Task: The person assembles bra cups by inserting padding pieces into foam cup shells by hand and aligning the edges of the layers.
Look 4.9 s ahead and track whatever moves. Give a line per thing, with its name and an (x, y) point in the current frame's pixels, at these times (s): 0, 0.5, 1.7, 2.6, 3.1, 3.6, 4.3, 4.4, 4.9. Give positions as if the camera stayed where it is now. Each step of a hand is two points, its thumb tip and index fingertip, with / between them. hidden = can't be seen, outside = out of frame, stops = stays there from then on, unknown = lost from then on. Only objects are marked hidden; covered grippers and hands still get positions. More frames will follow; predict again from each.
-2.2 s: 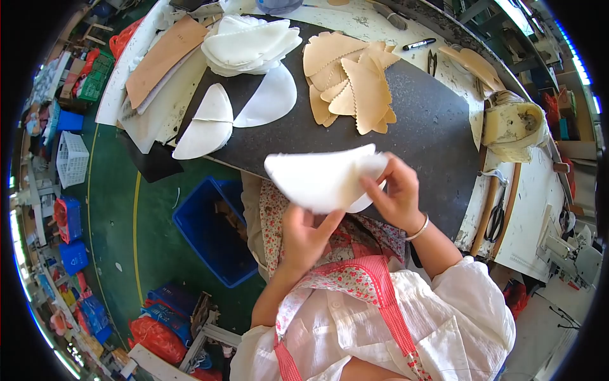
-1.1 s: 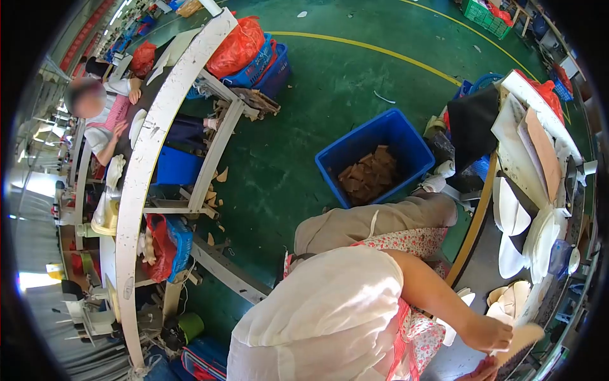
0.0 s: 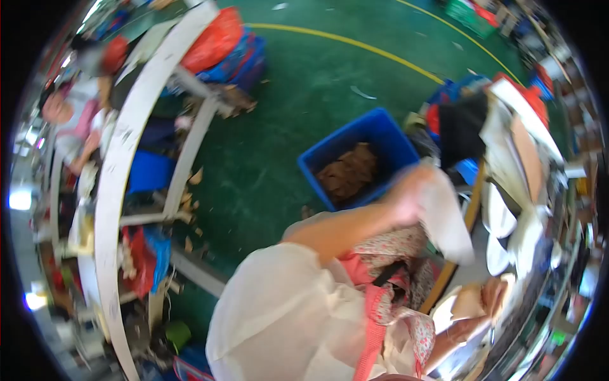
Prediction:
serrated white padding piece: (445, 217) (355, 150) (452, 318) (456, 311) hidden hidden hidden hidden hidden
white foam half-round shell: hidden hidden hidden hidden (447, 307) (452, 319) (460, 343) (458, 334) (449, 315)
tan backing paper: (471, 303) (373, 183) hidden hidden hidden hidden hidden hidden hidden
left hand: (424, 173)/(433, 179) (322, 140)/(333, 140) (459, 303)/(463, 298) (453, 287)/(457, 282) (460, 304)/(459, 299) (464, 315)/(461, 315) (457, 306)/(470, 300) (464, 314)/(480, 299) (464, 300)/(481, 290)
right hand: (495, 293)/(500, 280) (378, 194)/(385, 174) (453, 330)/(450, 334) (457, 296)/(461, 307) (461, 312)/(457, 313) (464, 329)/(462, 326) (460, 368)/(468, 361) (462, 357)/(471, 350) (478, 339)/(476, 337)

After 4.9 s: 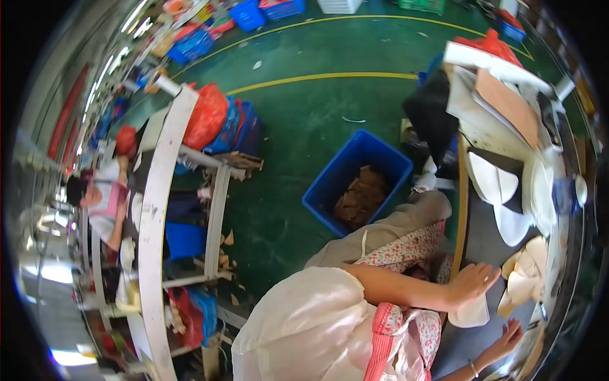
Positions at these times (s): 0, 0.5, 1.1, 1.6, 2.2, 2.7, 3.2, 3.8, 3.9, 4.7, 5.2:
serrated white padding piece: (526, 282) (528, 270) (530, 310) (527, 313) (502, 266) (345, 175) (393, 230) (478, 305) (476, 304) (476, 299) (476, 299)
tan backing paper: hidden hidden hidden hidden (538, 262) (444, 226) hidden hidden hidden hidden hidden
left hand: (482, 286)/(497, 269) (505, 304)/(519, 291) (516, 312)/(523, 304) (512, 328)/(522, 316) (489, 251)/(495, 252) (311, 167)/(323, 160) (384, 243)/(396, 237) (480, 284)/(475, 281) (479, 283)/(473, 281) (466, 272)/(458, 268) (460, 282)/(459, 277)
right hand: (517, 322)/(516, 321) (528, 301)/(527, 299) (519, 337)/(523, 334) (524, 323)/(526, 321) (519, 306)/(524, 280) (451, 232)/(468, 221) (392, 247)/(404, 239) (484, 321)/(477, 334) (483, 318)/(476, 333) (475, 286)/(484, 293) (476, 282)/(481, 289)

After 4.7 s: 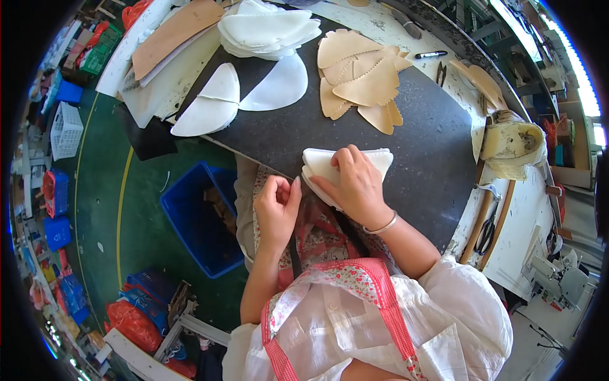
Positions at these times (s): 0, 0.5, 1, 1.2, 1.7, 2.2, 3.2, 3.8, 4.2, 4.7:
white foam half-round shell: hidden hidden hidden hidden (330, 178) (344, 168) (352, 172) (329, 162) stops
serrated white padding piece: (370, 87) (370, 87) (370, 87) (370, 87) (370, 87) (370, 87) (368, 82) (434, 50) (345, 203) (232, 229)
left hand: (297, 181)/(288, 192) (308, 193)/(301, 192) (307, 193)/(302, 192) (309, 189)/(304, 188) (308, 179)/(300, 164) (325, 173)/(317, 168) (329, 178)/(306, 145) (385, 198)/(366, 169) (327, 251)/(315, 239) (204, 266)/(205, 249)
right hand: (321, 174)/(338, 163) (318, 171)/(332, 164) (317, 168)/(329, 165) (314, 166)/(328, 164) (327, 157)/(329, 159) (367, 148)/(360, 148) (372, 103)/(389, 96) (427, 107)/(424, 101) (324, 212)/(333, 211) (276, 226)/(264, 212)

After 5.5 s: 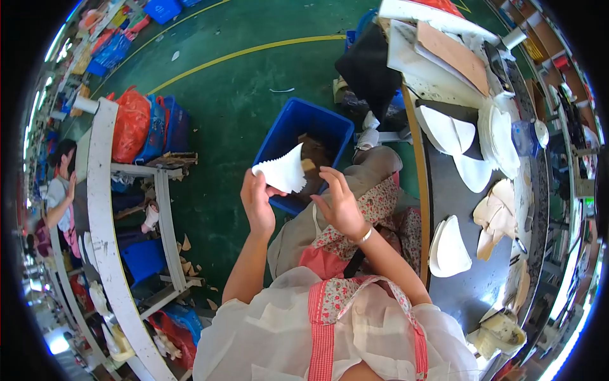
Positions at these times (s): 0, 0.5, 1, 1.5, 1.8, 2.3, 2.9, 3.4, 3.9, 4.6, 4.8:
serrated white padding piece: (283, 171) (462, 246) (460, 252) (464, 252) (464, 252) (464, 252) (464, 252) (464, 252) hidden hidden hidden
white foam half-round shell: hidden hidden hidden hidden hidden hidden hidden hidden (497, 250) (488, 272) (489, 269)
white foam half-round shell: hidden hidden hidden hidden hidden hidden hidden hidden (498, 251) (489, 273) (490, 271)
left hand: (259, 175)/(272, 168) (440, 227)/(437, 225) (453, 239)/(444, 234) (448, 244)/(451, 236) (441, 259)/(454, 246) (442, 256)/(451, 248) (430, 265)/(447, 248) (432, 267)/(444, 260) (482, 260)/(481, 253) (475, 276)/(480, 273) (474, 277)/(478, 274)
right hand: (318, 196)/(323, 174) (473, 257)/(480, 249) (463, 263)/(464, 274) (454, 262)/(466, 255) (451, 276)/(457, 274) (453, 278)/(461, 281) (436, 273)/(453, 260) (456, 267)/(459, 263) (491, 282)/(492, 278) (484, 279)/(489, 277) (483, 280)/(488, 280)

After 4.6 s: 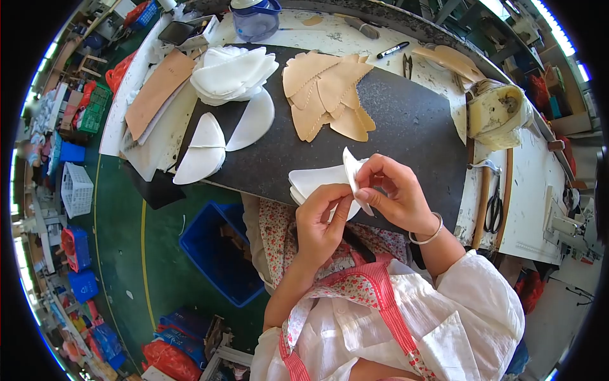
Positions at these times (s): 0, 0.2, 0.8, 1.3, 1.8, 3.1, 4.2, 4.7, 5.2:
white foam half-round shell: (354, 176) (350, 174) (354, 177) (350, 188) (352, 180) (350, 180) (347, 198) (352, 201) (348, 183)
white foam half-round shell: (357, 175) (353, 172) (360, 177) (355, 188) (356, 181) (353, 180) (352, 200) (358, 207) (356, 185)
left hand: (349, 200)/(351, 189) (348, 203)/(350, 194) (346, 197)/(349, 186) (333, 184)/(341, 177) (338, 191)/(343, 183) (341, 204)/(345, 189) (344, 201)/(354, 189) (344, 207)/(354, 190) (373, 204)/(358, 192)
right hand: (355, 195)/(361, 179) (356, 196)/(362, 184) (373, 188)/(373, 185) (369, 203)/(375, 202) (368, 197)/(375, 179) (360, 205)/(368, 192) (370, 206)/(368, 192) (372, 211)/(372, 200) (374, 197)/(371, 192)

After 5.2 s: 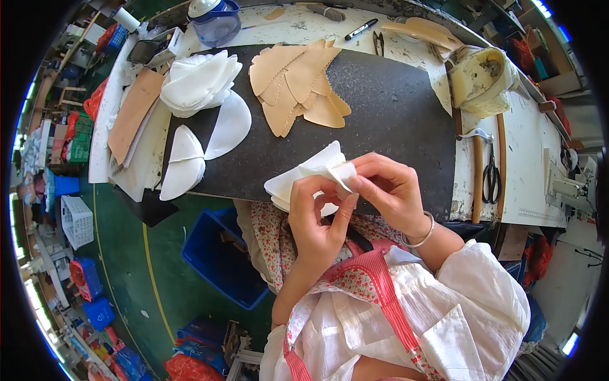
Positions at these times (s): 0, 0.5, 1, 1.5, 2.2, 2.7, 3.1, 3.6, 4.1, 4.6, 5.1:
white foam half-round shell: (328, 173) (323, 168) (288, 175) (311, 183) (321, 176) stops
white foam half-round shell: (338, 174) (332, 170) (391, 135) (401, 130) stops
serrated white padding piece: (307, 71) (307, 71) (307, 71) (307, 71) (301, 75) (270, 58) (251, 156) (251, 253) (228, 310) (199, 329) (238, 257)
tan backing paper: hidden hidden hidden hidden hidden hidden hidden hidden (272, 272) (206, 287) hidden
left hand: (352, 194)/(334, 183) (352, 195)/(335, 179) (252, 192)/(252, 186) (296, 196)/(264, 186) (295, 133)/(277, 116) (296, 98)/(266, 87) (268, 172)/(236, 153) (307, 271)/(275, 259) (198, 300)/(210, 300) (195, 343)/(193, 335) (223, 295)/(233, 256)
right hand: (351, 187)/(348, 181) (358, 191)/(353, 186) (447, 121)/(438, 114) (358, 163)/(364, 154) (289, 74)/(284, 68) (313, 62)/(308, 52) (309, 169)/(322, 180) (282, 250)/(289, 243) (274, 257)/(289, 248) (231, 289)/(209, 290) (263, 248)/(263, 245)

